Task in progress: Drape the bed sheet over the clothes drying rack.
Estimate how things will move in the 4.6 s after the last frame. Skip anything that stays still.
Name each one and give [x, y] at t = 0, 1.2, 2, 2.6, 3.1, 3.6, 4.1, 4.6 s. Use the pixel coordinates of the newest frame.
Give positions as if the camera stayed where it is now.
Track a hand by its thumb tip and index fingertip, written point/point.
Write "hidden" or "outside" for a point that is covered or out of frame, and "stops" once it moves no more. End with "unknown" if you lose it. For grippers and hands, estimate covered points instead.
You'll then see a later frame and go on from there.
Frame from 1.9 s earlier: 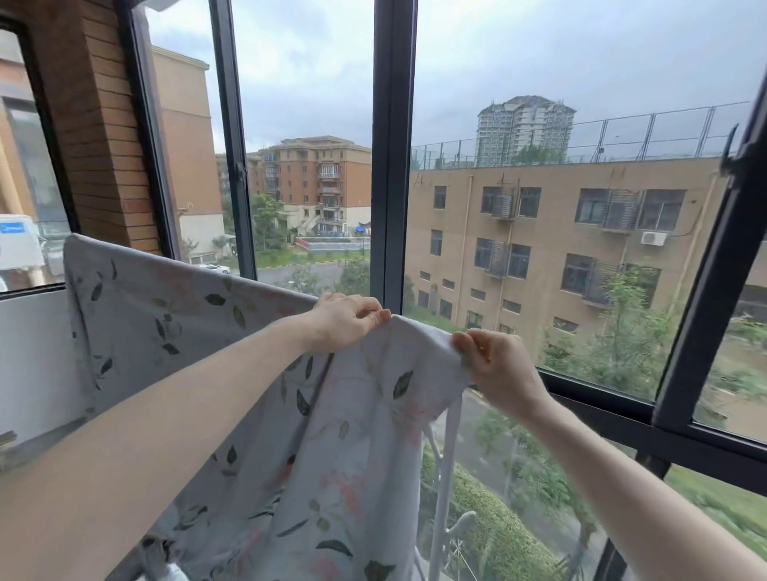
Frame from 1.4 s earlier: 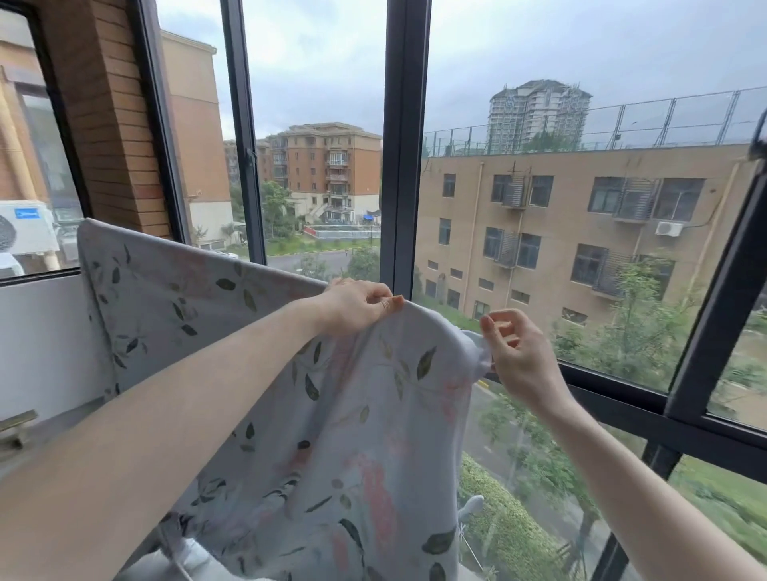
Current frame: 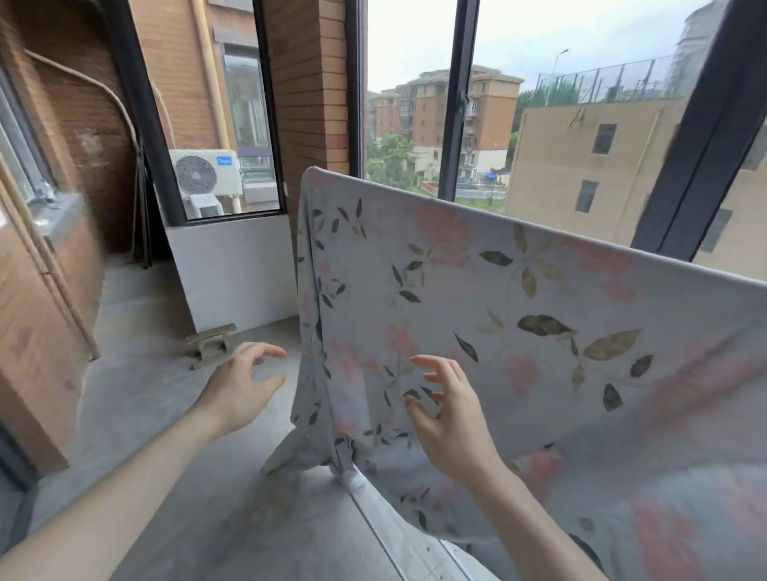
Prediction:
floral bed sheet: [539, 371] [539, 371] [346, 233] [352, 215] [341, 231] stops
left hand: [282, 375]/[285, 357] [284, 222]/[285, 216] [298, 189]/[300, 193] [338, 112]/[343, 114] [321, 170]/[322, 175] [290, 193]/[292, 191] [286, 158]/[287, 164] [295, 200]/[295, 201]
right hand: [410, 397]/[406, 361] [321, 204]/[321, 189] [336, 171]/[340, 178] [398, 147]/[394, 159] [334, 165]/[341, 170] [323, 171]/[328, 182] [335, 168]/[340, 179] [332, 171]/[338, 180]

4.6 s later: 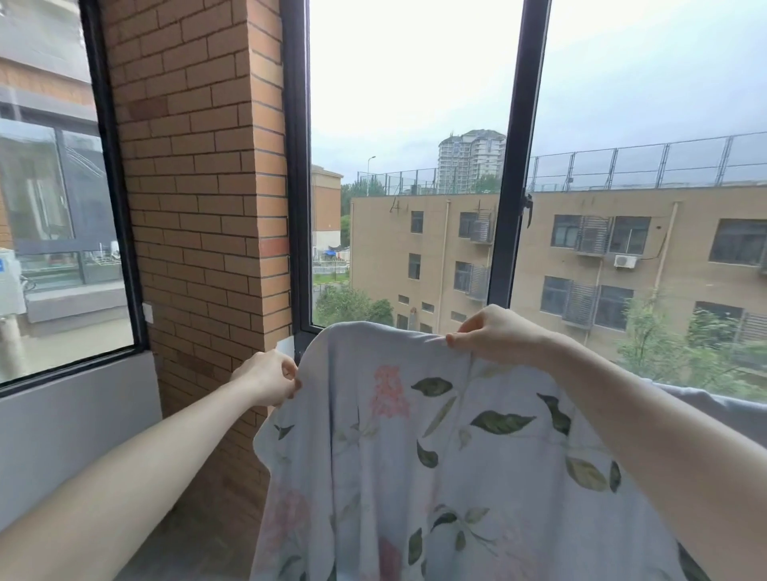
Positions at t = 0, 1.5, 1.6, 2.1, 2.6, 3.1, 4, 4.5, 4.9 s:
floral bed sheet: [503, 467] [495, 401] [494, 421] [480, 450] [494, 463] [484, 443] [539, 483] [573, 507] [573, 511]
left hand: [297, 385]/[295, 386] [400, 235]/[397, 234] [406, 264]/[404, 267] [389, 296]/[386, 304] [309, 357]/[311, 358] [335, 243]/[340, 246] [357, 306]/[333, 332] [355, 308]/[340, 339] [347, 311]/[335, 339]
right hand: [446, 336]/[456, 353] [546, 276]/[548, 294] [533, 303]/[539, 321] [531, 376]/[530, 385] [456, 344]/[472, 370] [526, 299]/[519, 314] [557, 354]/[574, 376] [676, 368]/[760, 430] [690, 362]/[759, 425]

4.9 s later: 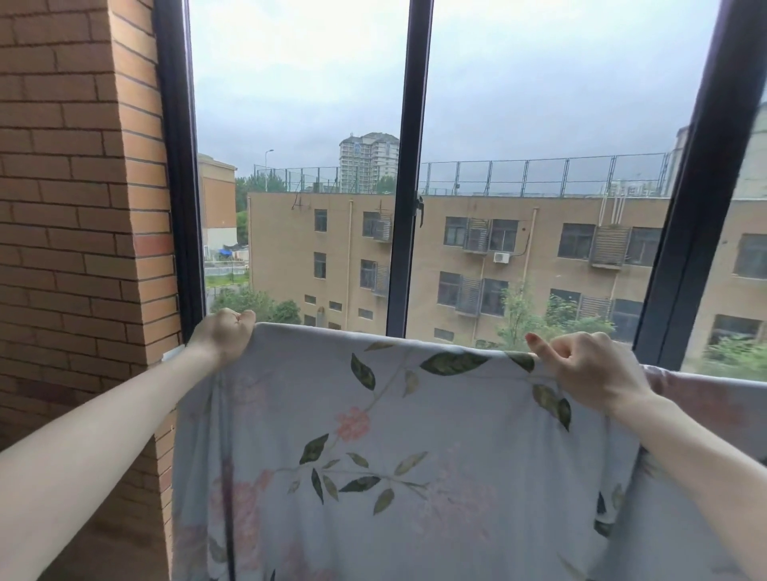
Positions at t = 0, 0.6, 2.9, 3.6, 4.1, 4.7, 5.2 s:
floral bed sheet: [461, 467] [470, 476] [392, 478] [398, 515] [458, 509] outside [513, 505]
left hand: [248, 310]/[235, 341] [254, 311]/[248, 344] [256, 355]/[270, 360] [182, 354]/[195, 355] [271, 339]/[282, 321] [740, 441]/[740, 390] outside
right hand: [536, 333]/[578, 374] [497, 335]/[501, 349] [385, 325]/[401, 350] [381, 324]/[396, 348] [429, 353]/[435, 358] outside outside

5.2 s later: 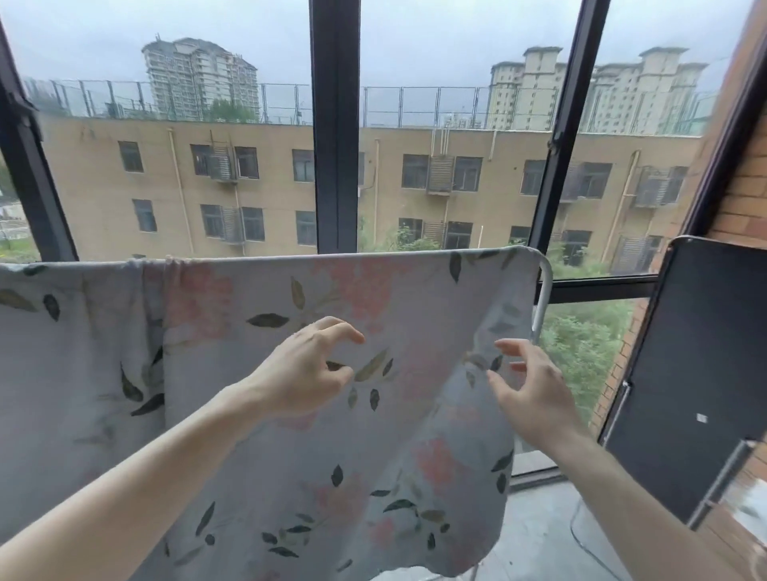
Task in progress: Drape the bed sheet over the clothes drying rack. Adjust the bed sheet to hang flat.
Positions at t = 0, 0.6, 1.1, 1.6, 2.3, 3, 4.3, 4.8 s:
floral bed sheet: [264, 407] [264, 407] [492, 367] [571, 401] outside outside outside outside
white clothes drying rack: [542, 305] [542, 305] [588, 342] [623, 416] [682, 548] [692, 521] outside outside
left hand: [350, 366]/[370, 342] [498, 342]/[499, 322] [546, 261]/[528, 245] [581, 279]/[564, 292] [704, 357]/[674, 367] [720, 353]/[680, 330] outside outside
right hand: [490, 373]/[497, 347] [549, 338]/[554, 322] [542, 330]/[538, 336] [587, 396]/[585, 404] [693, 508]/[675, 504] [682, 415]/[637, 381] [761, 229]/[762, 240] [717, 392]/[729, 403]

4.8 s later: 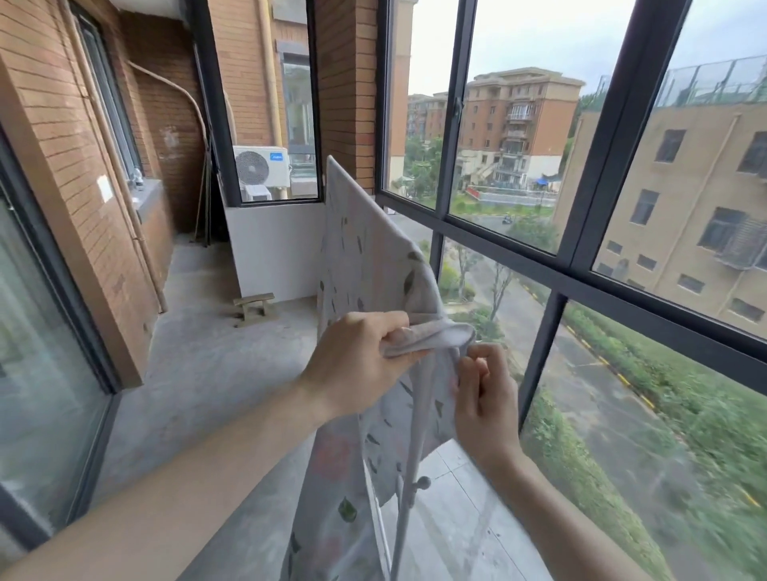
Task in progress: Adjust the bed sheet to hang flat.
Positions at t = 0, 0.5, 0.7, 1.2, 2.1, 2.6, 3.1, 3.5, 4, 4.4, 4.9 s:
floral bed sheet: [378, 305] [382, 343] [384, 355] [390, 367] [389, 373] [402, 381] [404, 362] [402, 360] [414, 360] [409, 356] [394, 358]
left hand: [427, 348]/[384, 352] [384, 415]/[391, 403] [387, 432]/[368, 378] [343, 484]/[343, 481] [321, 552]/[324, 548] [421, 322]/[393, 324] [433, 380]/[412, 361] [434, 396]/[410, 387] [432, 410]/[410, 395] [439, 417]/[412, 401] [407, 459]/[380, 457]
right hand: [470, 355]/[466, 368] [459, 416]/[456, 433] [456, 437]/[456, 458] [462, 496]/[462, 511] [482, 497]/[469, 484] [436, 427]/[423, 411] [431, 438]/[423, 425] [427, 406]/[427, 383] [487, 395]/[487, 406] [461, 425]/[460, 434] [451, 469]/[452, 481]

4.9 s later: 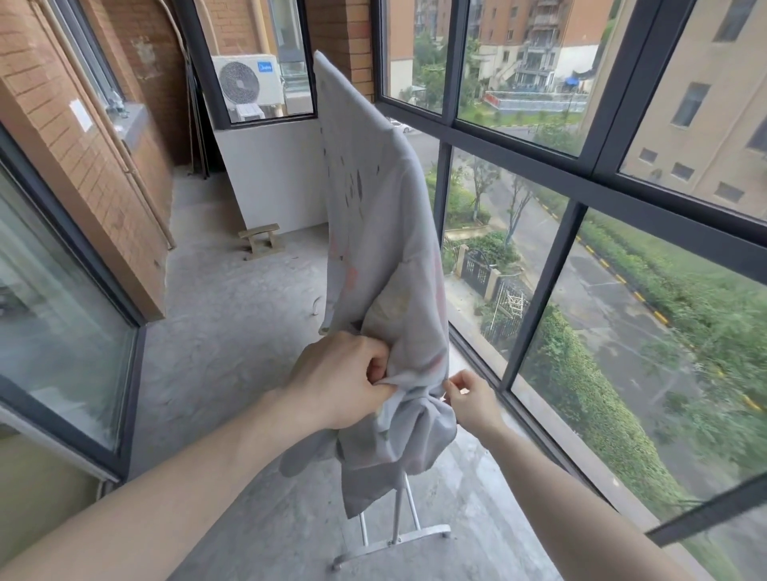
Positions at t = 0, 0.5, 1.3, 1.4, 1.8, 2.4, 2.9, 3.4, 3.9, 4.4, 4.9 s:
floral bed sheet: [383, 276] [380, 276] [401, 274] [398, 272] [390, 272] [395, 286] [389, 277] [389, 277] [400, 285] [397, 289] [398, 292]
left hand: [394, 377]/[365, 375] [393, 388]/[368, 392] [396, 429]/[363, 425] [397, 451]/[366, 430] [388, 404]/[368, 420] [408, 422]/[380, 441] [355, 479]/[352, 456] [377, 454]/[365, 453] [291, 391]/[295, 387] [343, 428]/[346, 390] [342, 389]/[338, 372]
right hand: [448, 384]/[449, 395] [421, 412]/[413, 426] [477, 430]/[478, 430] [437, 439]/[439, 439] [440, 386]/[438, 388] [497, 441]/[488, 424] [444, 476]/[444, 461] [447, 429]/[442, 429] [564, 385]/[548, 388] [496, 444]/[499, 440] [547, 373]/[560, 374]

